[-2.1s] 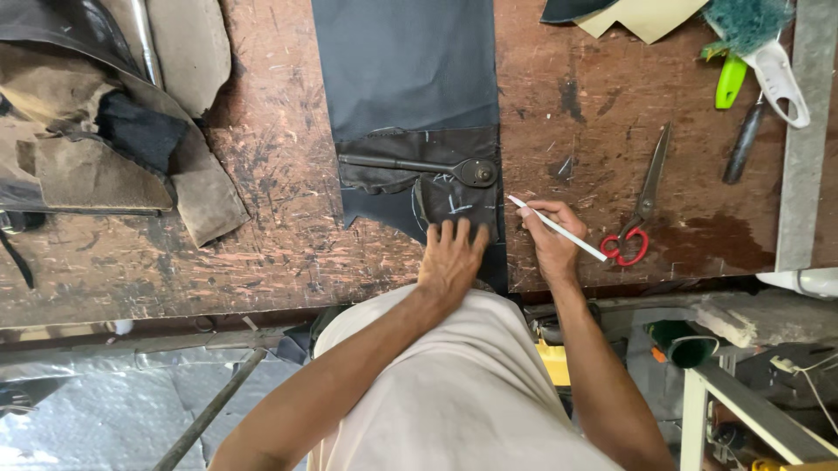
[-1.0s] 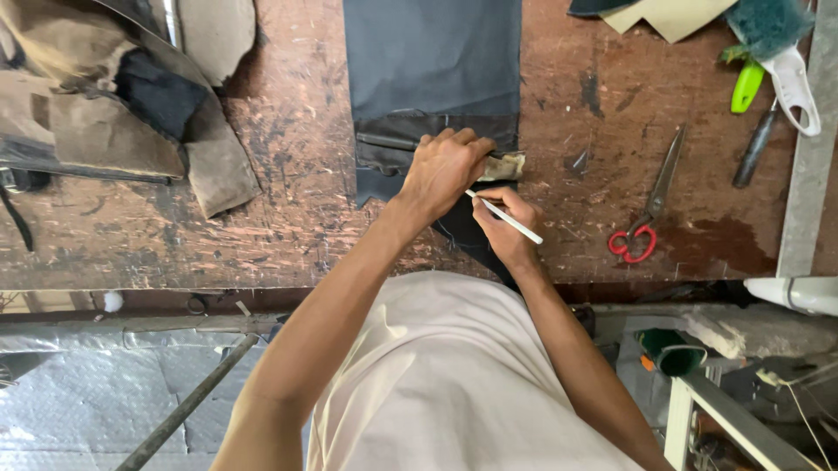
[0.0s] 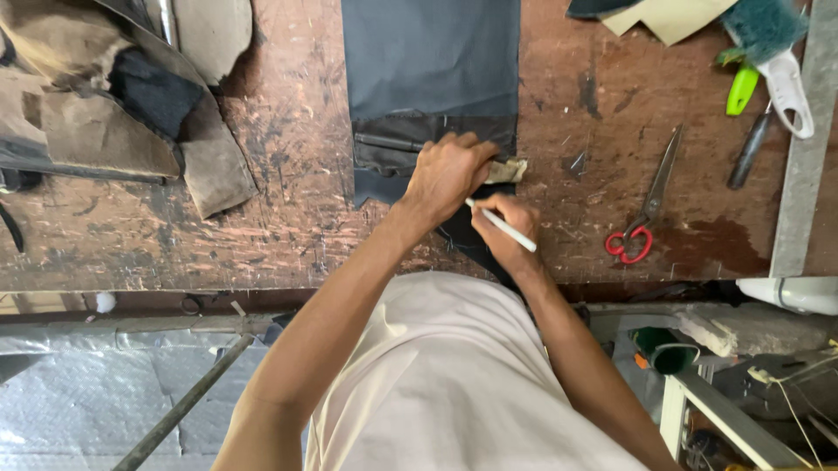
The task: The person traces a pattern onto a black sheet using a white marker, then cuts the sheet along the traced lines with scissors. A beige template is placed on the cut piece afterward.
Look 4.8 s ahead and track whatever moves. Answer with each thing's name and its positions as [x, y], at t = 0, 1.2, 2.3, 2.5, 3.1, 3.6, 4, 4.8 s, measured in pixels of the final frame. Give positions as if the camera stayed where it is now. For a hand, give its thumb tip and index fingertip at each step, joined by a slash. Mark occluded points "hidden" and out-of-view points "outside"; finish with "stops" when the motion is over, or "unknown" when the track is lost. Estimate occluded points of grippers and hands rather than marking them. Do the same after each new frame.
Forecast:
white marker pen: [501, 225] [593, 234] [564, 178] [549, 143] [534, 123] [536, 125] [551, 130] [535, 153]
dark brown leather pattern piece: [443, 148] [458, 152] [459, 161] [464, 157] [464, 156] [400, 251] stops
left hand: [488, 166]/[492, 150] [484, 227]/[486, 202] [484, 116]/[493, 94] [485, 117]/[496, 87] [462, 109]/[457, 102] [484, 142]/[477, 115] [520, 167]/[485, 123] [513, 214]/[487, 164]
right hand: [474, 208]/[479, 203] [569, 206]/[575, 197] [542, 156]/[544, 142] [514, 129]/[531, 108] [503, 109]/[520, 87] [506, 114]/[525, 89] [514, 121]/[533, 96] [498, 153]/[497, 145]

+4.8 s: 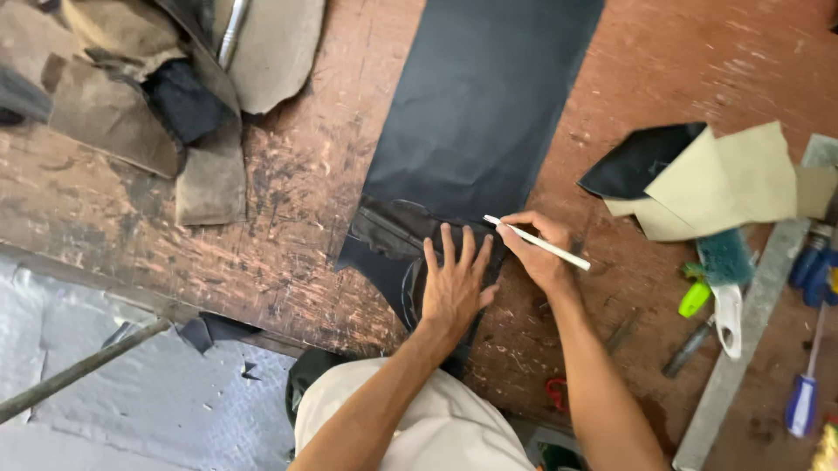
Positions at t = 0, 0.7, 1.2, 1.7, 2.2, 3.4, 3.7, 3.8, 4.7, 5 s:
white marker pen: [537, 242] [503, 265] [553, 296] [487, 273] [481, 277] [475, 253] [496, 264] [503, 266] [488, 251] [489, 252]
left hand: [497, 290]/[488, 235] [479, 307]/[470, 256] [477, 311]/[469, 258] [434, 268]/[436, 240] [429, 246]/[421, 234] [433, 241]/[426, 233] [432, 242]/[427, 233] [433, 240]/[429, 232] [430, 252]/[436, 245] [430, 251]/[436, 245]
right hand: [503, 230]/[504, 222] [472, 255]/[474, 246] [520, 277]/[523, 268] [462, 254]/[463, 239] [458, 257]/[461, 243] [445, 243]/[450, 240] [473, 251]/[477, 250] [473, 250]/[476, 247] [457, 243]/[460, 243] [457, 244]/[462, 244]

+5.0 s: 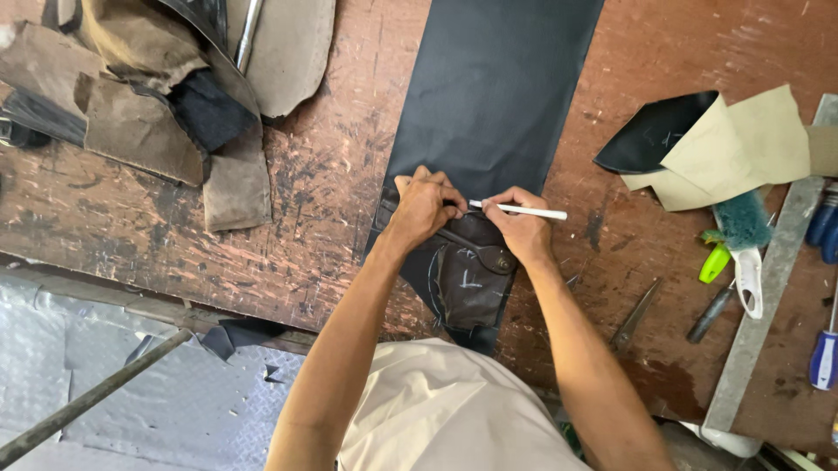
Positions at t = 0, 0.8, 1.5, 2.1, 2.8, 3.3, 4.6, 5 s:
white marker pen: [519, 209] [516, 212] [494, 232] [492, 235] [486, 193] [489, 194] [500, 222] [487, 208]
dark brown leather pattern piece: [463, 258] [463, 258] [463, 258] [463, 258] [429, 175] [438, 185] [443, 196] [443, 196]
left hand: [458, 214]/[465, 207] [445, 198]/[441, 185] [439, 195]/[424, 177] [442, 200]/[448, 180] [426, 187]/[417, 180] [408, 165]/[415, 165] [471, 234]/[475, 183] [461, 229]/[472, 180]
right hand: [485, 204]/[490, 204] [488, 196]/[489, 186] [488, 207]/[495, 207] [488, 212]/[495, 205] [464, 193]/[473, 177] [471, 186]/[479, 170] [494, 204]/[501, 203] [480, 190]/[485, 189]

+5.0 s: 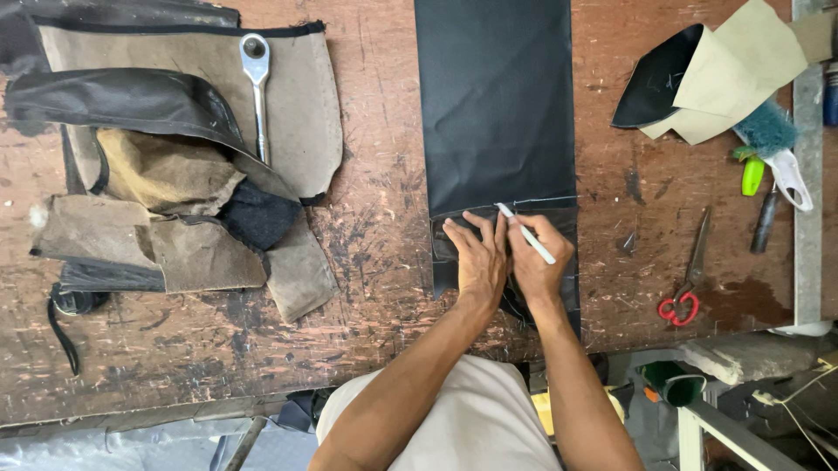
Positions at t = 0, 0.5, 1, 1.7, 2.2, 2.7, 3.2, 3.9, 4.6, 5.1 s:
white marker pen: [526, 233] [508, 232] [506, 224] [466, 207] [578, 235] [486, 243] [508, 245] [490, 278] [493, 272] [540, 279]
dark brown leather pattern piece: [511, 253] [511, 253] [511, 253] [511, 253] [511, 253] [511, 253] [518, 249] [530, 245] stops
left hand: [503, 254]/[497, 208] [506, 266]/[484, 217] [506, 260]/[483, 215] [504, 264]/[494, 227] [460, 242]/[465, 213] [429, 229]/[423, 224] [450, 248]/[439, 239] [449, 238]/[438, 234] [445, 239]/[460, 229] [463, 246]/[467, 243]
right hand: [514, 220]/[517, 216] [494, 219]/[500, 216] [491, 213]/[493, 210] [451, 211]/[450, 204] [550, 224]/[549, 219] [462, 238]/[464, 232] [486, 237]/[480, 227] [479, 273]/[475, 260] [481, 268]/[475, 255] [527, 264]/[530, 251]

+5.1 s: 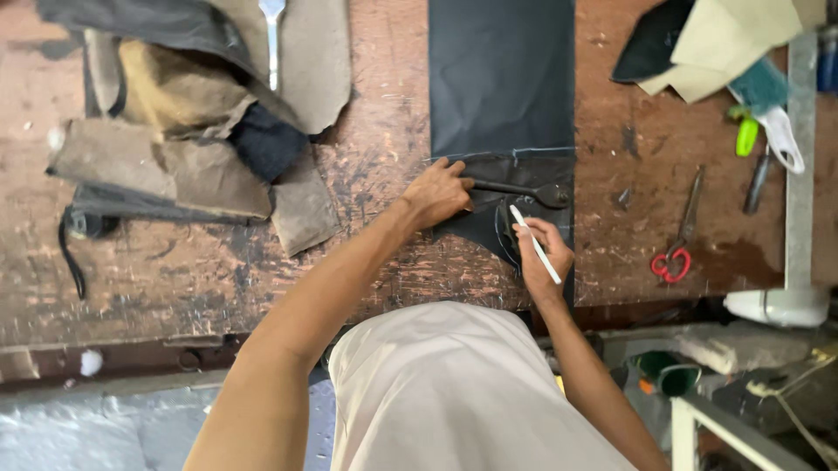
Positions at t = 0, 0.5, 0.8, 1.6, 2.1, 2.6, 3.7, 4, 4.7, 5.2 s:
white marker pen: [534, 243] [521, 239] [517, 238] [495, 248] [504, 245] [496, 245] [477, 232] [471, 230] [575, 267] [592, 235]
left hand: [461, 212]/[465, 211] [465, 204]/[488, 202] [466, 205]/[486, 203] [468, 210]/[492, 206] [472, 213]/[489, 209] [480, 209]/[479, 212] [457, 212]/[470, 207] [459, 210]/[469, 206] [477, 187]/[487, 169] [476, 187]/[467, 172]
right hand: [522, 228]/[526, 217] [509, 224]/[514, 216] [504, 222]/[507, 220] [490, 231]/[490, 226] [494, 233]/[493, 231] [477, 231]/[479, 225] [457, 218]/[458, 214] [451, 217]/[454, 214] [559, 252]/[566, 243] [573, 225]/[586, 211]

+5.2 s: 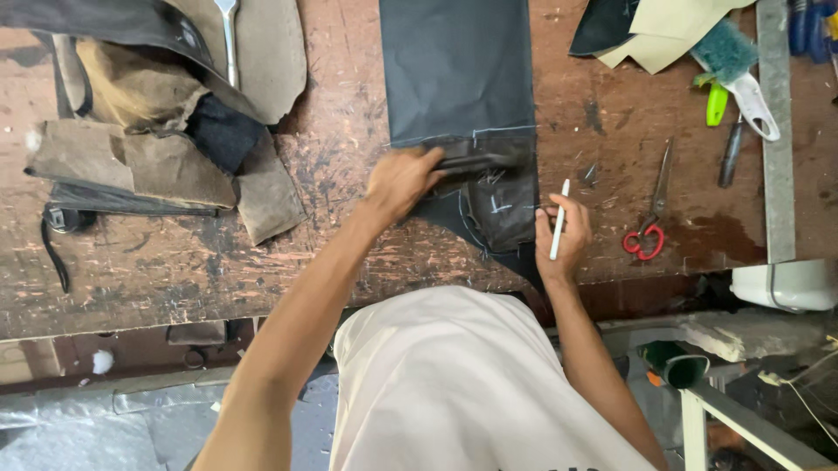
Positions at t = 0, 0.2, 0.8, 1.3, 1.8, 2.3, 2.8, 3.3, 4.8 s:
white marker pen: [559, 220] [543, 199] [685, 173] [656, 194] [503, 220] [451, 170] [452, 154] [449, 148] [589, 98]
black ratchet wrench: [461, 161] [387, 145] [319, 173] stops
dark brown leather pattern piece: [486, 187] [484, 187] [616, 151] [631, 149] [631, 141] stops
left hand: [442, 176]/[434, 162] [371, 175]/[360, 160] [322, 206]/[303, 199] [372, 207]/[361, 203] [401, 216]/[391, 198] [412, 219]/[408, 199] [420, 215]/[415, 196] [417, 209]/[412, 191] [408, 201]/[403, 183]
right hand: [540, 211]/[552, 197] [518, 201]/[536, 179] [654, 166]/[684, 148] [644, 179]/[651, 169] [476, 212]/[478, 203] [420, 184]/[426, 181] [425, 176]/[431, 171] [425, 174]/[431, 167] [547, 131]/[552, 126]

